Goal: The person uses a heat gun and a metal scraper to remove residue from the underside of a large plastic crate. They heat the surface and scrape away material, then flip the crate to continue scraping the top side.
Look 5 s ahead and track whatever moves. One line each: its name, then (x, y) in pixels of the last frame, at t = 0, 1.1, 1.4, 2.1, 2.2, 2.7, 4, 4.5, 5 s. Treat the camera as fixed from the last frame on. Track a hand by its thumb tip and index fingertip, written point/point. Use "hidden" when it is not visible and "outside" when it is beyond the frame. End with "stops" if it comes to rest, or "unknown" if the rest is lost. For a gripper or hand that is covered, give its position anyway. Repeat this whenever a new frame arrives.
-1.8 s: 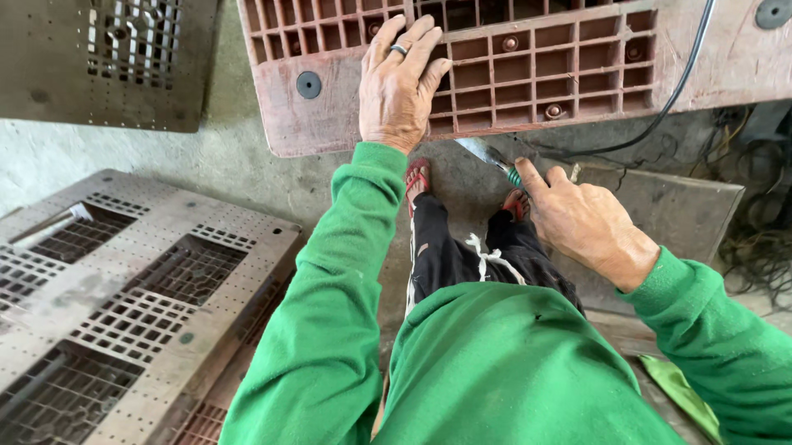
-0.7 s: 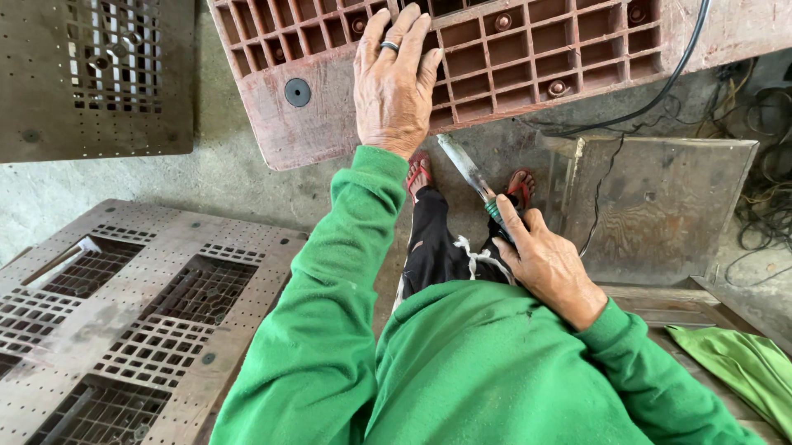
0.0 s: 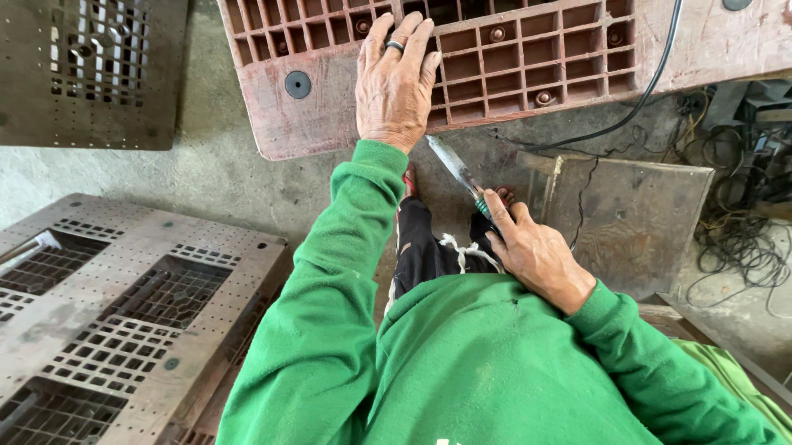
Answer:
green-handled electric hot scraper: (485, 206) (501, 195) (487, 194) (442, 216) (443, 216) (449, 221) (492, 172) (490, 163) (512, 177)
left hand: (435, 54)/(425, 21) (432, 56)/(423, 23) (431, 56)/(421, 23) (447, 65)/(442, 26) (448, 67)/(443, 26) (448, 71)/(443, 28) (433, 66)/(428, 29) (429, 64)/(422, 28) (426, 67)/(415, 33)
right hand: (489, 238)/(492, 188) (509, 218)/(494, 194) (501, 207)/(490, 187) (436, 229)/(433, 232) (436, 230)/(434, 234) (445, 242)/(459, 209) (505, 191)/(502, 157) (511, 184)/(502, 152) (520, 187)/(518, 159)

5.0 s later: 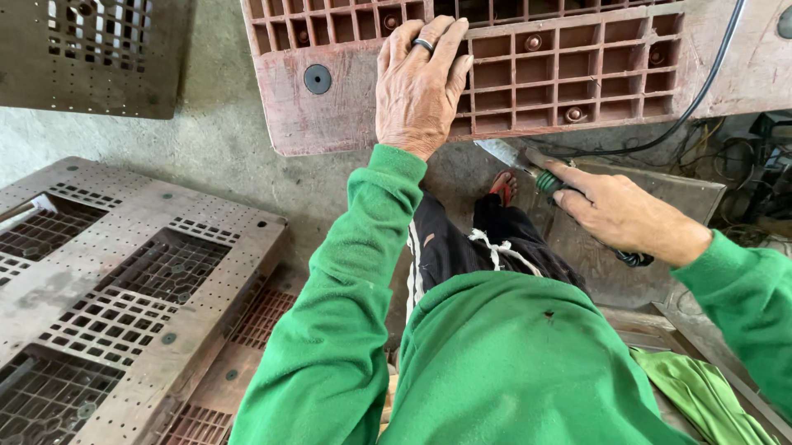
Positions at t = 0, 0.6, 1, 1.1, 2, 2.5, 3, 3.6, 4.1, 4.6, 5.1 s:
green-handled electric hot scraper: (548, 183) (538, 160) (542, 152) (541, 150) (548, 145) (549, 146) (555, 144) (554, 135) (556, 148) (524, 191) (475, 214)
left hand: (469, 58)/(461, 18) (469, 58)/(461, 19) (463, 55)/(454, 18) (462, 55)/(454, 18) (484, 39)/(464, 26) (518, 15)/(486, 33) (533, 10)/(488, 33) (526, 6)/(484, 28) (517, 4)/(493, 14) (507, 196)/(527, 215) (487, 215)/(490, 229)
right hand: (558, 196)/(555, 164) (543, 163)/(561, 180) (549, 153)/(562, 169) (552, 151)/(562, 166) (563, 143)/(572, 158) (561, 145)/(578, 170) (569, 144)/(582, 157) (562, 133)/(586, 154) (566, 166)/(574, 137) (541, 225)/(530, 184) (566, 242)/(554, 212)

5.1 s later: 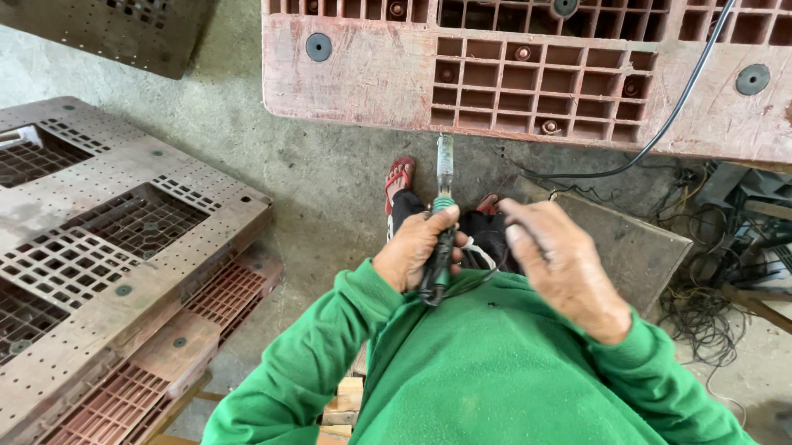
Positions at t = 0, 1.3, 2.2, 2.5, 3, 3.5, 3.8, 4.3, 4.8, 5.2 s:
green-handled electric hot scraper: (443, 208) (396, 156) (398, 158) (397, 166) (398, 156) (410, 163) (413, 151) (415, 155) (409, 148) (408, 148)
left hand: (453, 209)/(455, 225) (398, 173)/(378, 162) (402, 173)/(384, 158) (400, 182)/(377, 172) (398, 175)/(376, 162) (406, 181)/(385, 167) (409, 169)/(389, 154) (408, 166)/(394, 162) (400, 163)/(388, 160) (399, 167)/(389, 167)

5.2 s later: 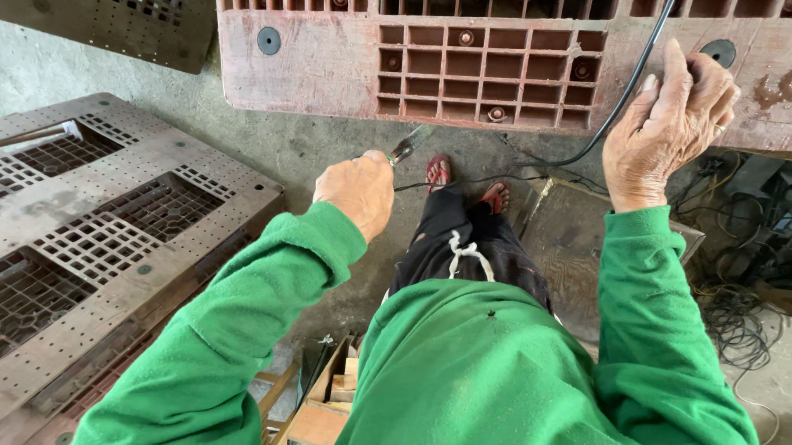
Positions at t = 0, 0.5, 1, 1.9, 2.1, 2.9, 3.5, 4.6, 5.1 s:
green-handled electric hot scraper: (389, 161) (387, 171) (379, 148) (357, 172) (361, 162) (385, 140) (389, 154) (447, 234) (446, 241)
left hand: (379, 180)/(370, 179) (389, 186)/(368, 180) (382, 161)/(364, 172) (359, 183)/(343, 190) (366, 174)/(348, 164) (386, 159)/(367, 150) (390, 171)/(373, 161) (446, 250)/(428, 228) (366, 192)/(358, 169)
right hand: (657, 93)/(668, 52) (664, 88)/(673, 50) (664, 89)/(669, 51) (662, 96)/(664, 62) (661, 97)/(662, 62) (663, 84)/(665, 50) (653, 94)/(659, 62) (447, 255)/(438, 261) (432, 258)/(436, 258)

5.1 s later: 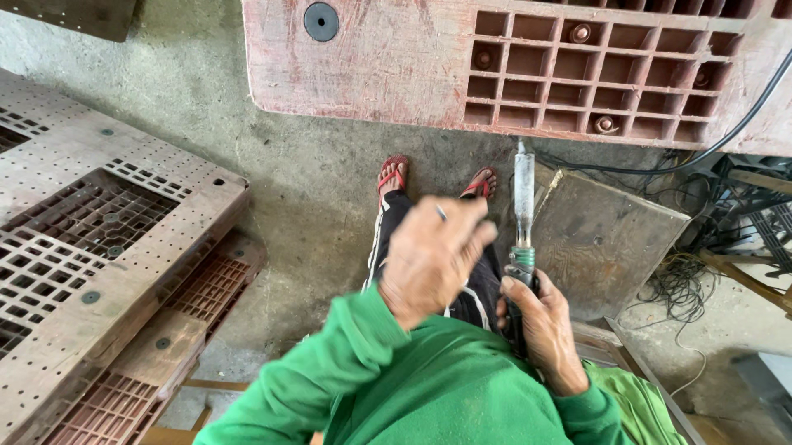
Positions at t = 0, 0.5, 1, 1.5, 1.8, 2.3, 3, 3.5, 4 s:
green-handled electric hot scraper: (521, 260) (539, 233) (532, 196) (532, 171) (544, 179) (514, 187) (460, 228) (464, 233) (510, 209)
left hand: (494, 232)/(479, 203) (511, 28)/(503, 13) (512, 24)/outside (515, 27)/outside (513, 29)/(512, 0) (512, 29)/outside (503, 35)/(503, 3) (510, 42)/(507, 19) (506, 41)/(507, 9)
right hand: (510, 279)/(507, 276) (536, 258)/(543, 224) (533, 214)/(551, 178) (534, 201)/(557, 168) (545, 209)/(556, 157) (534, 222)/(529, 164) (455, 249)/(478, 212) (460, 258)/(488, 216) (513, 234)/(522, 184)

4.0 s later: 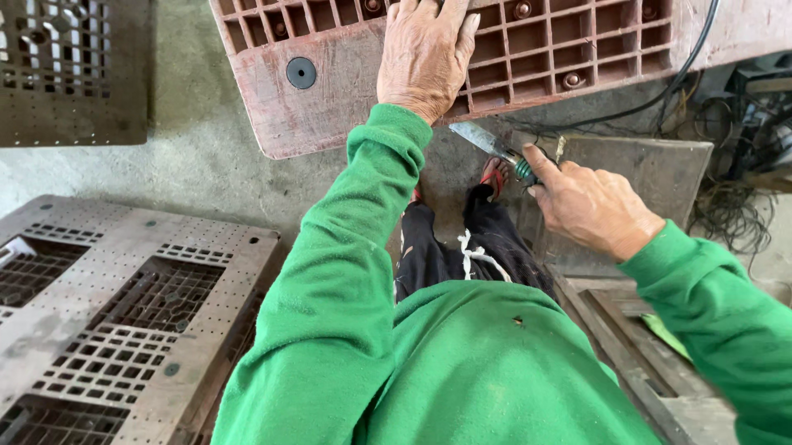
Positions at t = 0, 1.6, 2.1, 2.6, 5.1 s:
green-handled electric hot scraper: (526, 171) (523, 134) (508, 122) (537, 143) (524, 133)
right hand: (536, 194)/(531, 144) (534, 143)/(540, 131) (518, 137)/(528, 107) (542, 158)/(553, 118) (539, 161)/(545, 119)

